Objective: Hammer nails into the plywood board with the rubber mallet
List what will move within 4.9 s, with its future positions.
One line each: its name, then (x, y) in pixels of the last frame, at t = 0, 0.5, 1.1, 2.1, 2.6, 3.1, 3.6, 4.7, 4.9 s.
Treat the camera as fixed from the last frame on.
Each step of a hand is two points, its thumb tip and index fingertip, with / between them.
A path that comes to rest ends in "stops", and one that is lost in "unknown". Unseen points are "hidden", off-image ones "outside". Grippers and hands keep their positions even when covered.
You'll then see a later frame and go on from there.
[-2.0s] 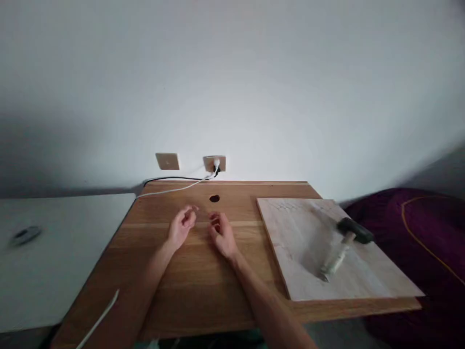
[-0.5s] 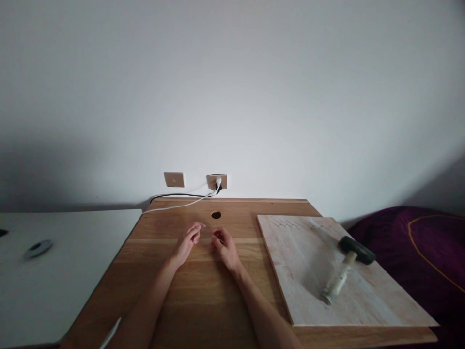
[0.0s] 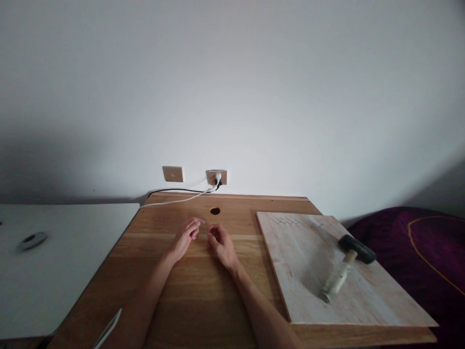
plywood board: (328, 262) (328, 262) (328, 262) (318, 263) (305, 269) (297, 271) (287, 272) (265, 278) (260, 280)
right hand: (209, 235)/(207, 230) (224, 249)/(220, 238) (385, 276)/(390, 273) (381, 268)/(392, 278) (367, 267)/(377, 274) (356, 268)/(369, 273) (348, 268)/(361, 273) (325, 273)/(338, 270) (319, 274)/(331, 270)

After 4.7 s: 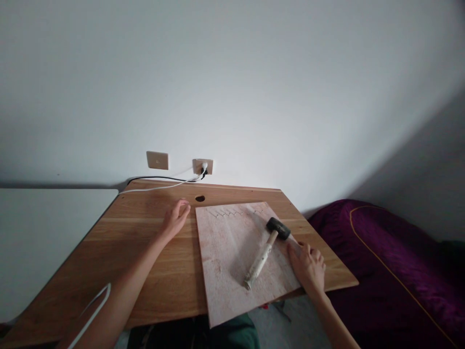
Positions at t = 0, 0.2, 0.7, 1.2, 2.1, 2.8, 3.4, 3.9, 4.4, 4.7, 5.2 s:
plywood board: (243, 255) (239, 257) (230, 258) (222, 260) (215, 262) (210, 261) stops
left hand: (191, 206)/(189, 205) (191, 206)/(190, 207) (190, 207)/(190, 208) (187, 206)/(186, 207) (182, 206)/(180, 207) (184, 208)/(187, 206) (189, 217)/(194, 212) (188, 219)/(196, 212) (187, 220)/(196, 213) (188, 218)/(196, 213) (190, 217)/(194, 216)
right hand: (290, 246)/(300, 244) (286, 248)/(295, 244) (280, 251)/(286, 246) (275, 256)/(279, 250) (269, 239)/(268, 233) (241, 212)/(241, 206) (242, 212)/(242, 214) stops

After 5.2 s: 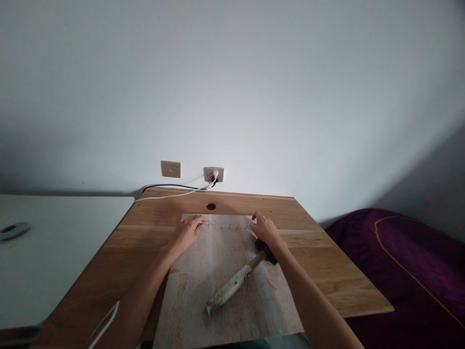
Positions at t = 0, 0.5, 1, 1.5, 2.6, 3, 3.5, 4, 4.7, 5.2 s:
right hand: (255, 223)/(253, 220) (256, 223)/(253, 222) (254, 222)/(253, 220) (254, 221)/(253, 220) (244, 222)/(240, 222) (220, 236)/(224, 230) (221, 224)/(222, 226) (225, 224)/(221, 227) (227, 243)/(228, 241) (244, 221)/(249, 224)

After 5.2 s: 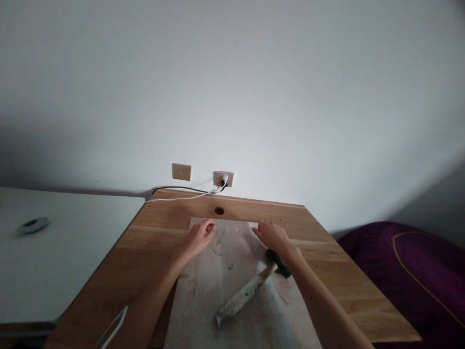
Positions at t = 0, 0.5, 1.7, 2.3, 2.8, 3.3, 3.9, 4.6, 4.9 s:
right hand: (254, 228)/(259, 231) (252, 235)/(254, 229) (247, 230)/(251, 236) (247, 229)/(243, 230) (241, 235)/(241, 235) (236, 235)/(238, 231) (240, 232)/(237, 231) (235, 243)/(235, 244) (247, 237)/(247, 243)

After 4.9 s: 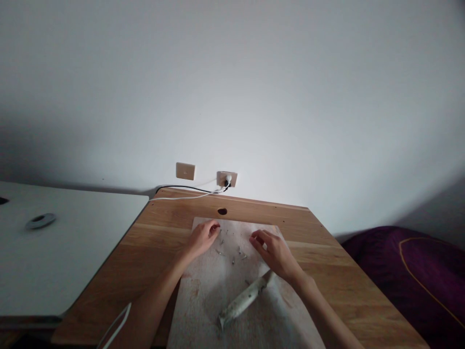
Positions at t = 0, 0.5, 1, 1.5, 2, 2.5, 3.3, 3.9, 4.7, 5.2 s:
plywood board: (238, 281) (238, 281) (238, 281) (238, 281) (238, 281) (238, 281) (238, 281) (238, 282) (186, 274) (170, 272)
left hand: (218, 229)/(220, 230) (218, 228)/(221, 230) (218, 229)/(221, 230) (218, 229)/(221, 231) (218, 228)/(220, 228) (216, 227)/(219, 223) (220, 229)/(221, 231) (208, 275)/(211, 261) (140, 281)/(142, 270) (117, 276)/(117, 262)
right hand: (251, 238)/(251, 244) (226, 229)/(229, 230) (231, 231)/(225, 232) (242, 246)/(240, 244) (226, 229)/(228, 230) (217, 234)/(216, 227) (283, 289)/(278, 283) (304, 296)/(303, 282) (240, 286)/(241, 270) (226, 283)/(231, 266)

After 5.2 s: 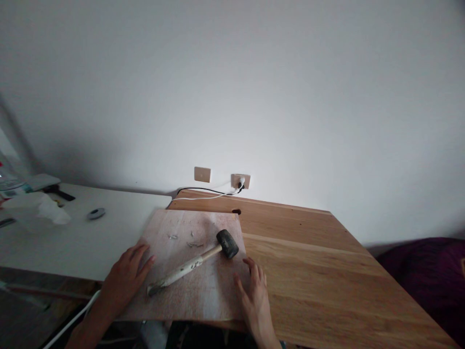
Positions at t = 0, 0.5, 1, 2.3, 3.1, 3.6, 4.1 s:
plywood board: (190, 260) (190, 260) (195, 262) (254, 280) stops
rubber mallet: (201, 259) (201, 259) (201, 259) (201, 259) (350, 307) (360, 316) (370, 318)
left hand: (149, 258)/(149, 248) (144, 255)/(143, 246) (157, 253)/(153, 247) (222, 271)/(223, 252) (263, 307)/(270, 311) (264, 296)/(264, 302) (271, 302)/(267, 306)
right hand: (238, 274)/(243, 260) (238, 274)/(242, 261) (248, 278)/(249, 264) (293, 294)/(288, 279) (320, 297)/(310, 289) (320, 300)/(312, 290) (322, 300)/(312, 290)

